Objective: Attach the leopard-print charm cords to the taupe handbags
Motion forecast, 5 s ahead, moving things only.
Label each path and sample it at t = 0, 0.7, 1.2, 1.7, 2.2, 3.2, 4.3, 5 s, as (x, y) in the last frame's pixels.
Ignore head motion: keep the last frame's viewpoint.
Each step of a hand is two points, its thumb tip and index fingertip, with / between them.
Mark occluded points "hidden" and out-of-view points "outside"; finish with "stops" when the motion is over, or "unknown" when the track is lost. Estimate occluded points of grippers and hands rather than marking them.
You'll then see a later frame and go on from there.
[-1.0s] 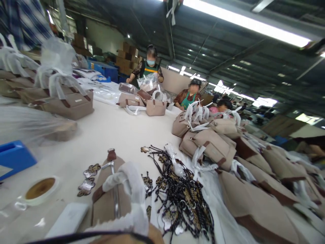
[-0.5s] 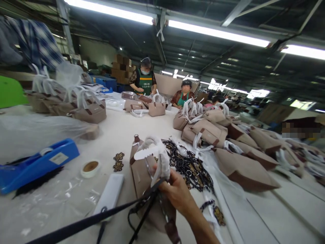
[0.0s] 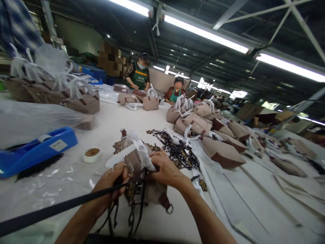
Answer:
taupe handbag with wrapped handles: (142, 175) (140, 158) (133, 161) stops
black braided cord with metal ring: hidden (92, 208) (85, 214) (82, 234) outside outside (97, 238) (71, 242)
leopard-print flower charm: hidden hidden hidden hidden hidden (142, 214) (131, 221) hidden
right hand: (146, 177)/(145, 171) (149, 144)/(146, 147) (138, 150)/(137, 150) (86, 220)/(93, 191) (101, 222)/(109, 218) (114, 211)/(119, 214) (114, 225)/(121, 219) (92, 157)/(89, 155)

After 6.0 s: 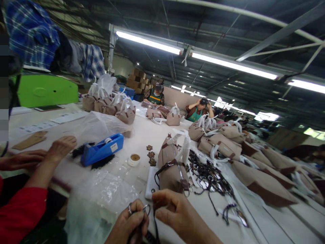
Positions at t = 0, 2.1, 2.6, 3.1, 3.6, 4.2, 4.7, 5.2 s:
black braided cord with metal ring: (144, 227) hidden hidden (192, 218) (189, 235) (187, 235) (188, 236) (193, 239)
leopard-print flower charm: hidden (195, 165) (199, 168) (213, 182) (220, 227) (212, 237) (211, 231) (193, 222)
right hand: (156, 214)/(151, 198) (198, 169)/(198, 170) (201, 169)/(203, 171) (218, 191)/(210, 177) outside/(213, 221) (205, 239)/(201, 232) (203, 232)/(202, 229) (200, 220)/(191, 210)

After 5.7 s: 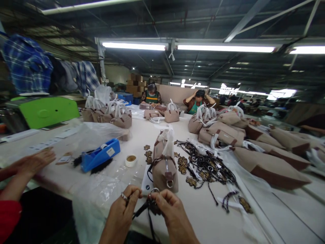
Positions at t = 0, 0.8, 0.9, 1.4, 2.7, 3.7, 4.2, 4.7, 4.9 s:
taupe handbag with wrapped handles: (165, 165) (168, 163) (170, 162) (171, 158) (170, 155) (170, 154) stops
black braided cord with metal ring: (147, 206) (169, 192) (175, 190) (193, 187) (181, 159) (182, 157) stops
leopard-print flower charm: (155, 206) (172, 197) (181, 193) (198, 187) hidden hidden hidden hidden hidden
left hand: (141, 190)/(143, 197) (162, 162)/(166, 158) (165, 163)/(169, 159) (177, 168)/(180, 165) (175, 159)/(176, 160) (177, 151)/(180, 153) (178, 151)/(180, 152) (179, 155)/(180, 156) (179, 156)/(181, 157)
right hand: (157, 196)/(156, 203) (174, 176)/(170, 182) (181, 170)/(179, 174) (196, 166)/(194, 170) (185, 161)/(182, 154) (186, 158)/(183, 154) (186, 156)/(183, 152) (186, 155)/(183, 154) (186, 156)/(183, 154)

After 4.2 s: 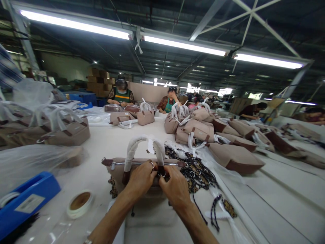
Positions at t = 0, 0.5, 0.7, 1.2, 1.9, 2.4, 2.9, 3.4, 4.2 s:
taupe handbag with wrapped handles: (144, 176) (142, 176) (142, 176) (138, 176) (136, 176) (138, 175) (136, 175) stops
black braided cord with metal ring: (162, 175) (161, 176) (161, 176) (157, 192) (155, 189) (155, 188) (151, 188) (148, 192) (149, 190)
left hand: (154, 171)/(157, 172) (156, 179)/(158, 180) (156, 180)/(159, 181) (158, 167)/(156, 172) (154, 166)/(155, 169) (155, 177)/(157, 171) (150, 173)/(156, 170) (153, 176)/(161, 174) (154, 176)/(162, 171)
right hand: (165, 176)/(161, 170) (166, 175)/(161, 173) (166, 176)/(162, 175) (163, 177)/(158, 177) (160, 173)/(157, 175) stops

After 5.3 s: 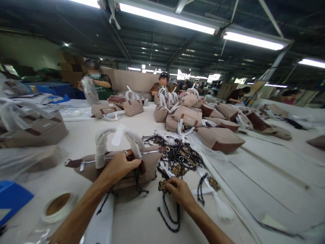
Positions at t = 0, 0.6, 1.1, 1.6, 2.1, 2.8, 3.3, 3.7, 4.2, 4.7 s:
black braided cord with metal ring: (136, 174) (125, 170) (123, 170) (129, 173) (128, 176) (132, 172) (133, 171) (131, 174) (134, 175) (135, 178)
leopard-print flower charm: hidden (154, 173) (160, 170) (167, 166) (161, 183) (154, 179) (152, 168) (149, 162) stops
left hand: (139, 159)/(140, 159) (129, 151)/(127, 158) (129, 149)/(127, 156) (134, 154)/(134, 157) (137, 155)/(136, 163) (135, 152)/(136, 152) (135, 153)/(136, 155) (135, 156)/(137, 159) (136, 158)/(139, 161) (139, 159)/(141, 160)
right hand: (167, 184)/(166, 188) (167, 185)/(163, 183) (150, 178)/(150, 172) (162, 171)/(164, 166) (155, 183)/(159, 178) (147, 178)/(149, 173) (146, 162)/(145, 161) (142, 155)/(140, 155) (143, 155)/(141, 156) (144, 156)/(143, 156)

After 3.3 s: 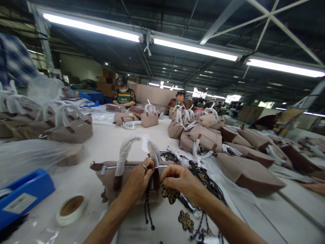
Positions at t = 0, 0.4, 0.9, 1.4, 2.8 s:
black braided cord with metal ring: (149, 190) (147, 193) (149, 195) (150, 198) (152, 200)
leopard-print flower charm: (170, 192) (166, 183) (167, 182) (167, 183) (163, 182)
left hand: (152, 169)/(153, 172) (153, 172)/(154, 177) (153, 175)/(155, 179) (155, 177)/(158, 179) (154, 172)/(157, 176)
right hand: (164, 183)/(163, 181) (160, 173)/(158, 172) (160, 173)/(158, 173) stops

